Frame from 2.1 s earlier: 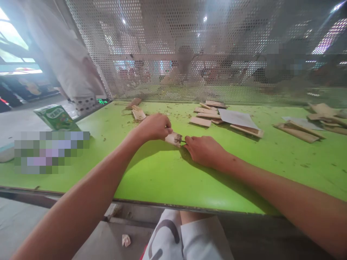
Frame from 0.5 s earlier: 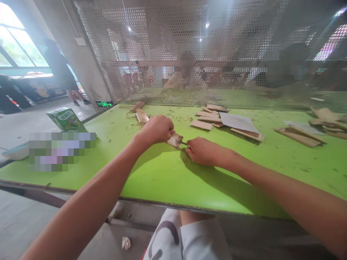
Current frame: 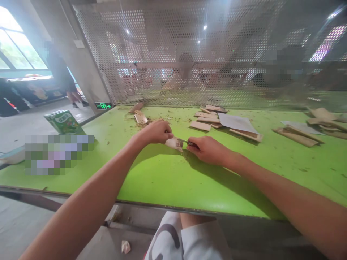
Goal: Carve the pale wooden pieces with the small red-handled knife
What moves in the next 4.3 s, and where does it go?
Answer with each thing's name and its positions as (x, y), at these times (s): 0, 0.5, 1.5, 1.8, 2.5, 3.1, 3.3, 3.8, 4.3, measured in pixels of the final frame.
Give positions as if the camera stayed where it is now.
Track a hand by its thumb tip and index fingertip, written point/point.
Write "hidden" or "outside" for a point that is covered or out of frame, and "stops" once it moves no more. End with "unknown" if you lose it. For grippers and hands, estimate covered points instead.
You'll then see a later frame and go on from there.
small red-handled knife: (191, 144) (187, 147) (192, 148) (188, 147) (194, 148) (190, 148) (189, 149) (192, 152) (193, 149)
right hand: (188, 149)/(193, 153) (188, 150)/(190, 151) (191, 150)/(195, 152) (189, 150)/(191, 151) (193, 154)/(198, 158) (188, 149)/(193, 151) (189, 151)/(194, 154) (195, 155)/(198, 159) (195, 153)/(198, 156)

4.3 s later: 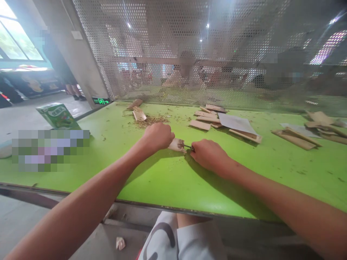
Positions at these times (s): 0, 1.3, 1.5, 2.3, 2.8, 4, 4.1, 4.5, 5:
pale wooden piece: (177, 145) (181, 147) (180, 149) (180, 150) (180, 149) (185, 149) (182, 148) (184, 142) (178, 140)
left hand: (171, 133)/(165, 140) (182, 133)/(170, 143) (180, 136)/(169, 145) (179, 135)/(168, 143) (181, 133)/(169, 142) (184, 132)/(172, 142) (182, 132)/(171, 142) (183, 127)/(173, 136) (177, 125)/(167, 134)
right hand: (193, 152)/(196, 155) (195, 153)/(199, 157) (194, 152)/(198, 156) (195, 156)/(199, 159) (195, 158)/(199, 161) (196, 156)/(201, 160) (197, 155)/(201, 160) (196, 152)/(201, 157) (192, 150)/(194, 146)

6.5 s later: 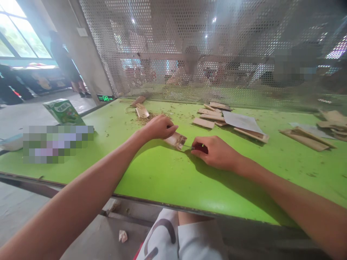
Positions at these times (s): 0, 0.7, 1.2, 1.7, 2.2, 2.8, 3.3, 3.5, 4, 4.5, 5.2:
small red-handled knife: (198, 148) (198, 148) (198, 147) (200, 145) (196, 146) (197, 144) (192, 146) (193, 146) (195, 144) (192, 145) (188, 146)
left hand: (176, 127)/(165, 133) (178, 130)/(166, 135) (179, 129)/(166, 134) (172, 145)/(177, 134) stops

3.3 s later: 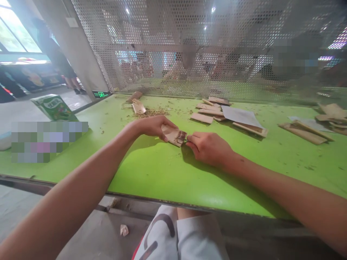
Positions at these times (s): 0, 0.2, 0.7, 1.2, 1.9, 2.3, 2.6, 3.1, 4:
right hand: (188, 142)/(189, 144) (188, 144)/(192, 150) (187, 143)/(189, 148) (186, 144)/(190, 152) (185, 145)/(189, 149) stops

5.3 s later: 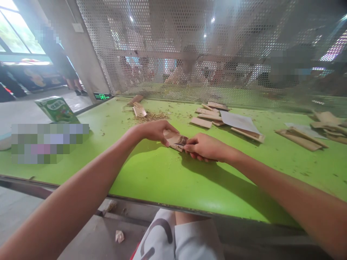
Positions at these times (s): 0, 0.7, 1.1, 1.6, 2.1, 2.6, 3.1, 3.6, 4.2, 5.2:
small red-handled knife: (188, 147) (191, 146) (191, 146) (192, 146) (185, 147) (193, 147) (191, 148) (202, 140) (200, 139) (195, 143)
right hand: (185, 149)/(190, 156) (189, 149)/(191, 152) (189, 148)/(190, 151) (188, 150)/(190, 156) (191, 155)/(191, 158) (188, 150)/(192, 157) (188, 151)/(192, 157) (192, 142)/(200, 151) (194, 141)/(200, 149) (190, 148)/(196, 154)

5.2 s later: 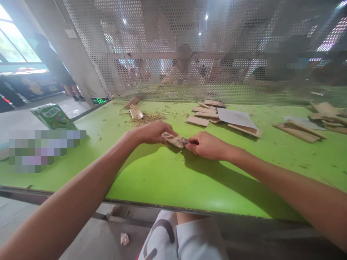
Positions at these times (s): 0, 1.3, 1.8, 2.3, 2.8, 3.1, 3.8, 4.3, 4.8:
small red-handled knife: (192, 142) (191, 146) (199, 157) (188, 144) (184, 146) (183, 145) (200, 158) (187, 147) (188, 150)
right hand: (187, 148)/(193, 153) (186, 151)/(192, 157) (183, 147)/(187, 155) (186, 146)/(189, 154) (188, 150)/(188, 152) (194, 155)/(189, 158) (182, 149)/(186, 159) (185, 150)/(188, 156) (183, 154)/(190, 162)

